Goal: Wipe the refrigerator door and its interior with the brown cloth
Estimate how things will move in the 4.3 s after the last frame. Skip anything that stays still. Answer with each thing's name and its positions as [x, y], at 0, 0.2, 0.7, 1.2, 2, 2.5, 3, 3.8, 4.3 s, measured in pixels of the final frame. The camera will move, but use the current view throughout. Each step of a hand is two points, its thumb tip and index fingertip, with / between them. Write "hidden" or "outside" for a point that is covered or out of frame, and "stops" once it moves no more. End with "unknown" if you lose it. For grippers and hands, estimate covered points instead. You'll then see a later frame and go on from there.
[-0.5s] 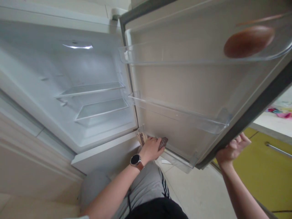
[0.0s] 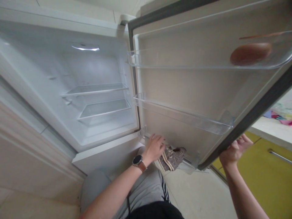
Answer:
brown striped cloth: [170, 158] [167, 156] [164, 155] [165, 154] [172, 162] [165, 153] [154, 150] [171, 147] [176, 155]
left hand: [164, 145]/[165, 143] [140, 141]/[145, 136] [146, 142]/[144, 139] [145, 141]/[143, 138] [144, 141]/[142, 138] [145, 142]/[143, 138] [142, 142]/[142, 138] [144, 142]/[142, 138] [144, 142]/[142, 138]
right hand: [234, 141]/[241, 135] [240, 158]/[255, 154] [173, 170]/[165, 150] [173, 161]/[165, 146] [183, 170]/[169, 164] [176, 163]/[163, 153] [166, 160]/[153, 152] [184, 152]/[172, 142] [184, 156]/[174, 149]

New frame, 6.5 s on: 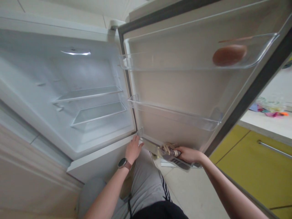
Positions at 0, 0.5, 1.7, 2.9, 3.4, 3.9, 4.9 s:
brown striped cloth: [173, 156] [168, 156] [155, 145] [146, 134] [144, 137] [148, 140] [166, 153]
right hand: [178, 158]/[172, 158] [169, 159]/[161, 156] [153, 144]/[150, 144] [147, 131]/[144, 127] [144, 137]/[140, 135] [147, 142]/[141, 139] [173, 159]/[166, 155]

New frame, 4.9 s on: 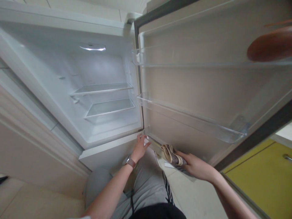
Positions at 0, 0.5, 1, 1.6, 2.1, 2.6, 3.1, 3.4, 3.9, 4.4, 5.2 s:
brown striped cloth: [172, 156] [163, 154] [164, 153] [171, 152] stops
right hand: [180, 164]/[172, 158] [170, 165]/[161, 152] [171, 164]/[163, 151] [179, 159]/[170, 149] stops

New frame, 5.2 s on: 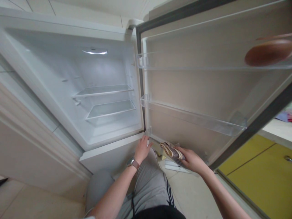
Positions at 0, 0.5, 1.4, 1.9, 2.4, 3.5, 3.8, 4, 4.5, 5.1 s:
brown striped cloth: [172, 152] [172, 151] [155, 137] [153, 140] [178, 163] [165, 154] stops
left hand: [151, 143]/[150, 141] [151, 143]/[150, 141] [148, 142]/[142, 134] [148, 143]/[142, 134] [149, 143]/[147, 137] stops
right hand: [180, 158]/[172, 150] [180, 157]/[172, 151] [155, 132]/[153, 131] [154, 142]/[152, 142] [188, 169]/[178, 165] [175, 164]/[168, 162] stops

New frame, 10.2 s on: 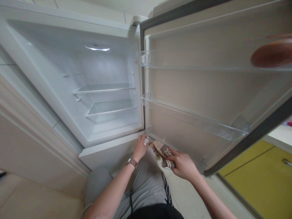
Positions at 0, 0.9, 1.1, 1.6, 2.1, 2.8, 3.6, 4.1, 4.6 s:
brown striped cloth: [164, 155] [164, 154] [164, 155] [163, 154] [147, 142] [143, 130] [165, 162] [211, 158] [201, 155]
refrigerator door with clear shelves: [199, 95] [199, 95] [199, 95] [198, 93] [198, 95] [197, 102] [201, 95] [201, 88] [198, 85]
left hand: [149, 142]/[148, 138] [149, 142]/[148, 138] [149, 142]/[148, 137] [145, 145]/[144, 135] [141, 149]/[142, 142] [129, 145]/[129, 141] [147, 142]/[152, 138] [157, 140]/[154, 141] [156, 140]/[154, 141]
right hand: [172, 165]/[166, 162] [173, 165]/[165, 162] [174, 166]/[165, 162] [172, 163]/[164, 160] [153, 148]/[148, 148] [135, 135]/[137, 132] [170, 173]/[169, 172] [225, 176]/[212, 165] [211, 169]/[201, 159]

